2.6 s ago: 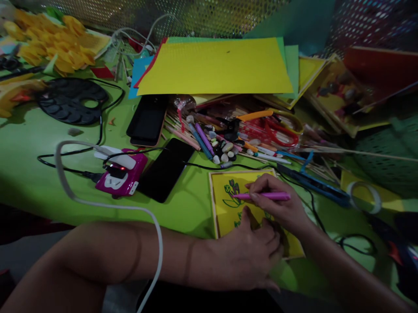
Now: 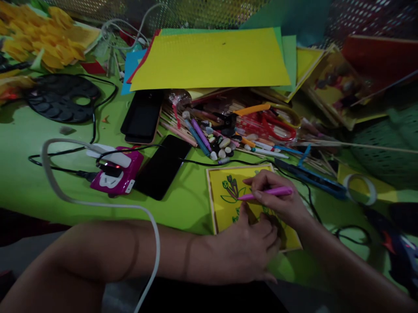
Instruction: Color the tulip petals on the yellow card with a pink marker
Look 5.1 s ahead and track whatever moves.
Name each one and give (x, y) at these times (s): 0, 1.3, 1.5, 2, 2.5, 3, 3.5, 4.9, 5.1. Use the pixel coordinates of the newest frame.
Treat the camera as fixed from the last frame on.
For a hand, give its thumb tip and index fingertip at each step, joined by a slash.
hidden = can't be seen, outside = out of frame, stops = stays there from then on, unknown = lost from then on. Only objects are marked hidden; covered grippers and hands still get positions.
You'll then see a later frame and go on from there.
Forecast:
pink marker: (266, 194) (271, 183) (269, 178) (257, 184) stops
right hand: (248, 191)/(259, 196) (261, 181)/(260, 178) (261, 176)/(260, 171) (244, 182)/(251, 182) (243, 183)/(250, 184) (242, 183)/(249, 185) (241, 184)/(249, 185) (241, 180)/(250, 182) (241, 181)/(249, 182)

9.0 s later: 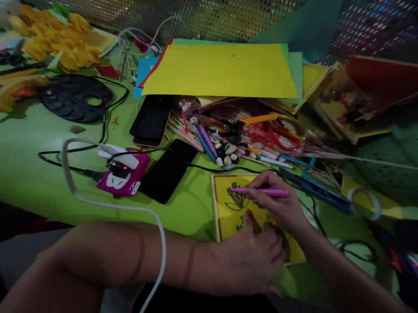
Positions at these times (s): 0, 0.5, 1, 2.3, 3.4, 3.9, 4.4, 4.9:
pink marker: (259, 191) (258, 191) (258, 191) (258, 194) (263, 192) (265, 194) (272, 191) (285, 205)
left hand: (283, 289)/(284, 245) (284, 289)/(284, 245) (285, 290)/(284, 245) (286, 289)/(283, 244) (286, 290)/(284, 244) (284, 290)/(285, 244) (278, 267)/(283, 244) (276, 268)/(282, 247)
right hand: (246, 189)/(253, 190) (244, 188)/(251, 190) (245, 188)/(251, 190) (246, 191)/(252, 194) (248, 188)/(256, 191) (252, 189)/(259, 193) (260, 186)/(265, 188) (275, 204)/(272, 197)

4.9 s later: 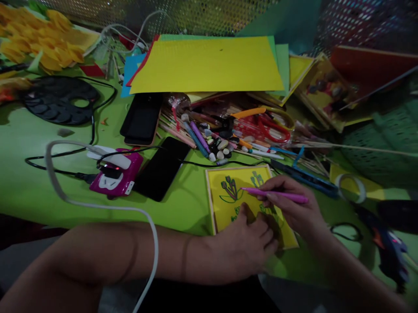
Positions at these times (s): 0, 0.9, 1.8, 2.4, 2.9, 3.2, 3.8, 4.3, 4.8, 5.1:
left hand: (270, 255)/(275, 235) (269, 252)/(277, 231) (273, 261)/(278, 234) (271, 265)/(277, 234) (269, 264)/(276, 233) (271, 264)/(276, 232) (272, 264)/(276, 232) (270, 264)/(275, 233) (270, 257)/(276, 232) (271, 262)/(275, 233)
right hand: (266, 194)/(263, 188) (259, 198)/(261, 198) (258, 196)/(262, 196) (258, 196)/(261, 196) (260, 194)/(265, 196) stops

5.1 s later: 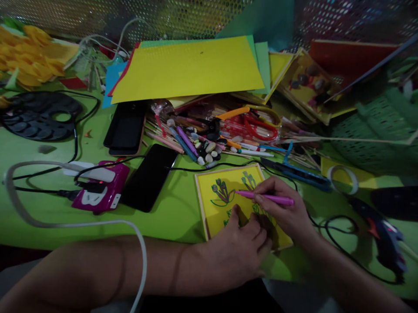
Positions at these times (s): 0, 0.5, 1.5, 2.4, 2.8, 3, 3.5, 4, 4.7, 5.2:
right hand: (254, 194)/(259, 196) (249, 200)/(252, 200) (251, 197)/(255, 199) (250, 200)/(252, 201) (255, 195)/(258, 196) (254, 195)/(259, 196) (251, 197)/(256, 199) (249, 202)/(253, 204) (252, 198)/(256, 200) (253, 196)/(257, 199)

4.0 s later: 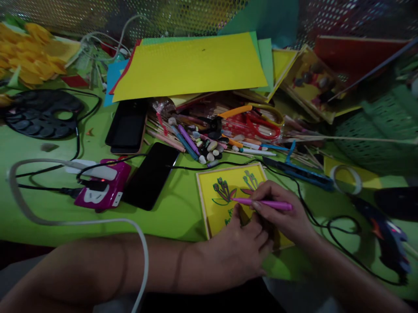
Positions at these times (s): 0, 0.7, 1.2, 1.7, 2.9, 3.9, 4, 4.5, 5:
pink marker: (262, 203) (264, 200) (266, 199) (263, 203) (265, 200) (266, 197) (266, 197) (266, 197) (272, 191)
right hand: (251, 201)/(255, 203) (253, 197)/(257, 199) (254, 195)/(259, 198) (252, 201)/(257, 204) (254, 197)/(259, 200) (256, 194)/(260, 196) (256, 193)/(260, 195) (256, 193)/(261, 195) (263, 189)/(264, 187)

